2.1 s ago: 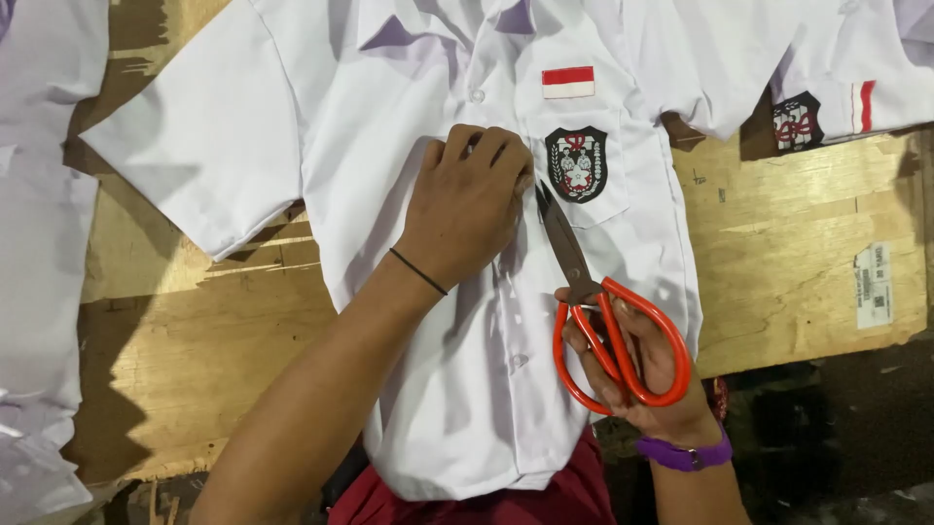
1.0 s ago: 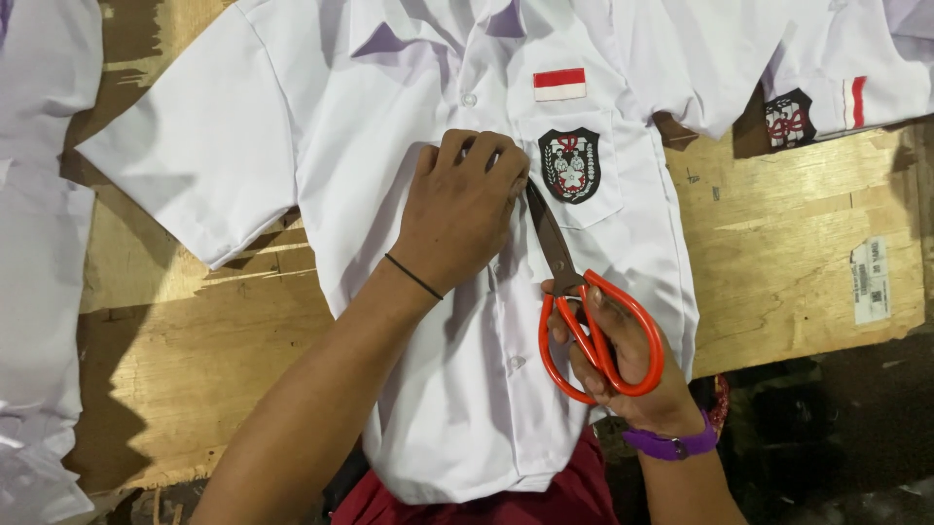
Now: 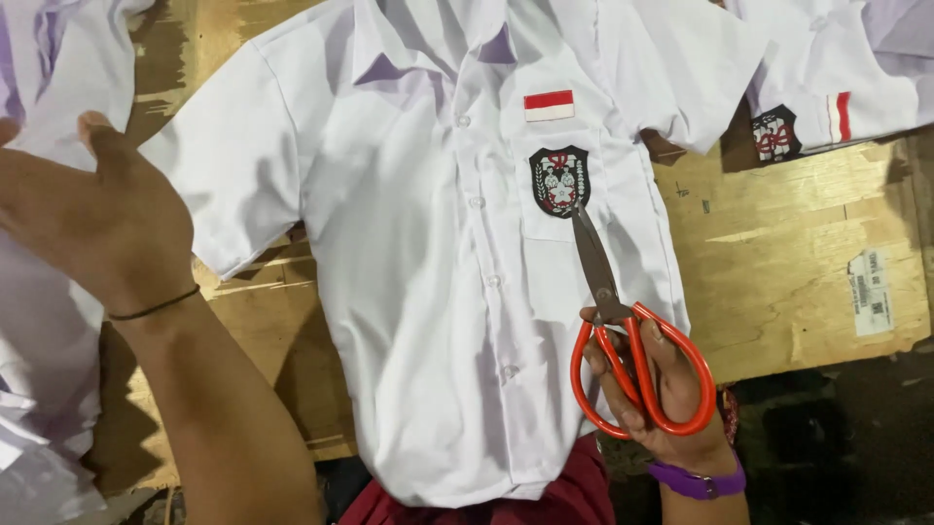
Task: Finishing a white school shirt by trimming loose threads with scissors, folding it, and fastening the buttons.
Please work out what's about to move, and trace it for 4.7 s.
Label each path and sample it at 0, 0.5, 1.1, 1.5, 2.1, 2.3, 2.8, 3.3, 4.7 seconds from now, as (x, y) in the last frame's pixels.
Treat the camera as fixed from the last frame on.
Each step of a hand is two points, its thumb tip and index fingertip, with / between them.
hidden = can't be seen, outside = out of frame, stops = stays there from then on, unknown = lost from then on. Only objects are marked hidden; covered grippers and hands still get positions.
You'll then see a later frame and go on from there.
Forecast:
white short-sleeved school shirt: (482, 255) (482, 255) (482, 255) (482, 255) (495, 244) (501, 232) (492, 240) (485, 241) (482, 237)
red-handled scissors: (614, 318) (667, 335) (765, 357) (807, 310) (782, 299) stops
left hand: (80, 120)/(12, 130) (554, 263)/(570, 203) (563, 315)/(577, 245) (258, 318)/(187, 263) (145, 189)/(153, 205) (147, 203)/(134, 154) (179, 216)/(149, 165) (129, 215)/(70, 162) (410, 83)/(392, 45)
right hand: (653, 320)/(583, 320) (701, 353)/(630, 325) (762, 373)/(735, 366) (786, 336)/(826, 309) (807, 129)/(773, 114) (783, 88)/(761, 79) (718, 83)/(737, 20) (743, 63)/(742, 61) (456, 54)/(475, 19)

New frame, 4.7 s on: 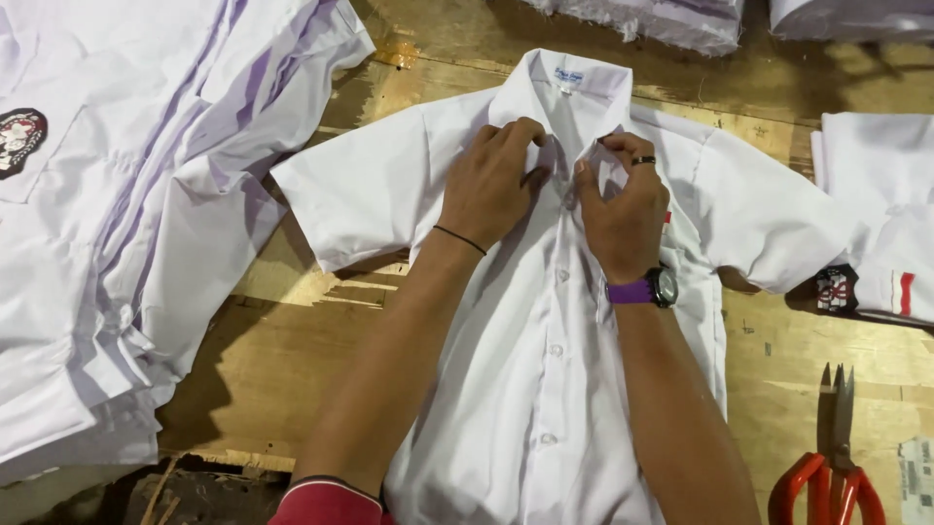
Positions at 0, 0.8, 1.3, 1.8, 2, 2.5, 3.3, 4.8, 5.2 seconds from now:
left hand: (539, 173)/(538, 142) (544, 172)/(560, 143) (540, 150)/(567, 118) (561, 168)/(573, 121) (561, 169)/(572, 122) (557, 200)/(568, 126) (568, 206)/(564, 131) stops
right hand: (586, 162)/(611, 142) (584, 170)/(581, 148) (596, 161)/(592, 133) (594, 156)/(601, 124) (579, 163)/(590, 126) (572, 173)/(585, 130) stops

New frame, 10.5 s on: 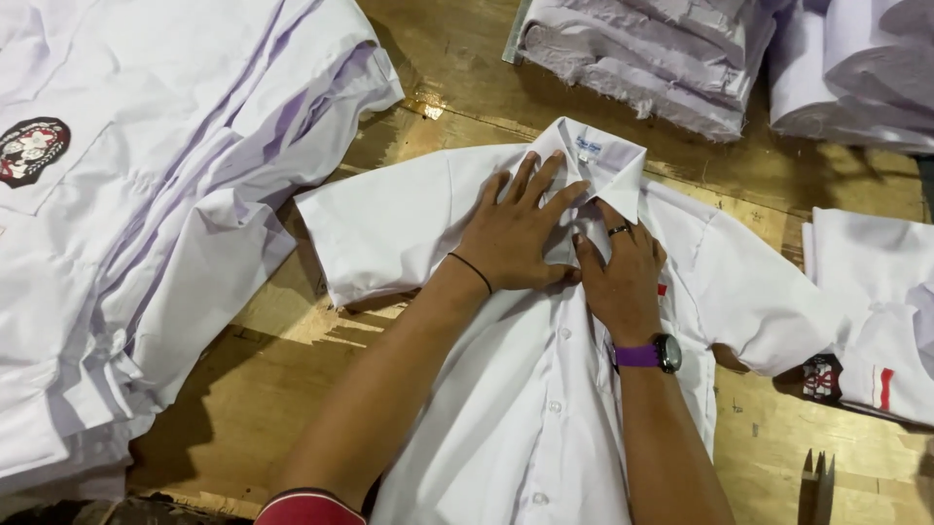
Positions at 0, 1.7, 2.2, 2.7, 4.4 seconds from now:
white short-sleeved school shirt: (559, 365) (553, 374) (706, 190) outside (516, 492)
left hand: (574, 275)/(581, 184) (388, 140)/(372, 138) outside outside (326, 251)/(330, 223)
right hand: (580, 238)/(599, 204) (795, 259)/(805, 256) unknown

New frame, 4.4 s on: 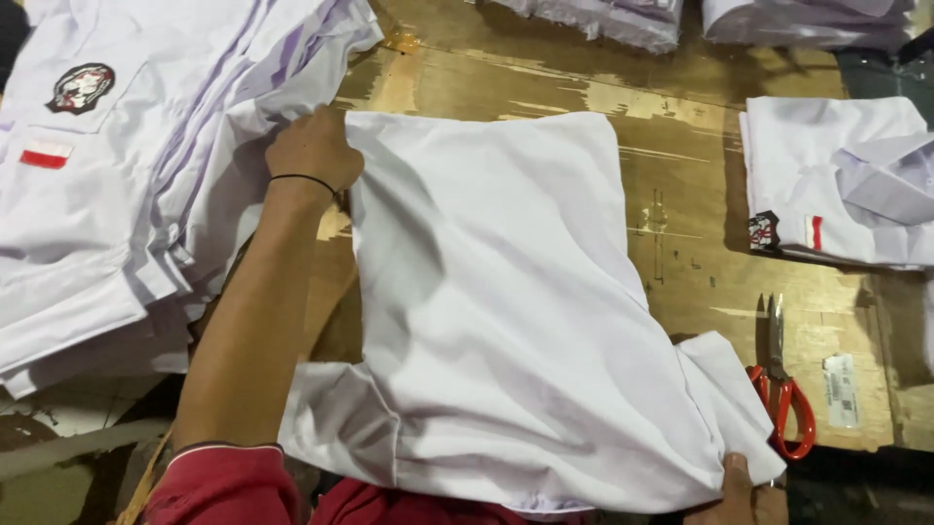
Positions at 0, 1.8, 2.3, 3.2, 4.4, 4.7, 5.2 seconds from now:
white short-sleeved school shirt: (511, 321) outside (496, 218) (496, 217) (500, 234) stops
left hand: (332, 157)/(332, 138) outside (284, 331)/(299, 318) (547, 431)/(542, 378) (508, 364)/(519, 363) (517, 350)/(522, 364) (440, 354)/(468, 339)
right hand: (738, 452)/(755, 441) (919, 443)/outside (683, 408)/(685, 365) (654, 459)/(663, 459) (692, 471)/(705, 466) (686, 478)/(703, 474) (662, 485)/(677, 478)

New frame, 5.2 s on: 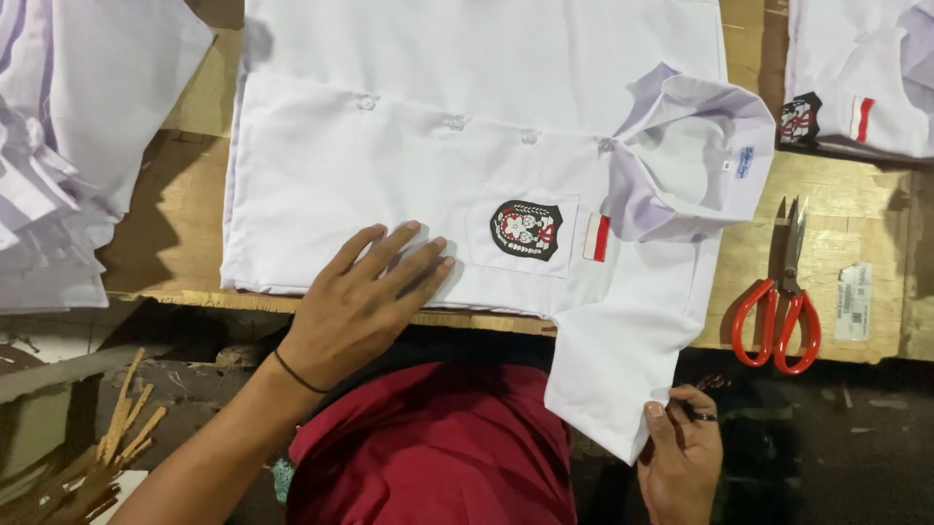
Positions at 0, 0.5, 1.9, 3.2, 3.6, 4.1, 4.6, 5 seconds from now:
red-handled scissors: (785, 287) (785, 287) (829, 329) (609, 236) (616, 241) (620, 245) (613, 239) (617, 238)
left hand: (411, 279)/(445, 260) (513, 342)/(511, 270) (485, 185)/(523, 174) (500, 168)/(518, 172) (496, 173)/(522, 163) (509, 172)/(517, 175) stops
right hand: (655, 404)/(671, 396) (579, 348)/(575, 322) (815, 361)/(866, 343) (626, 269)/(631, 219) (637, 276)/(638, 224) stops

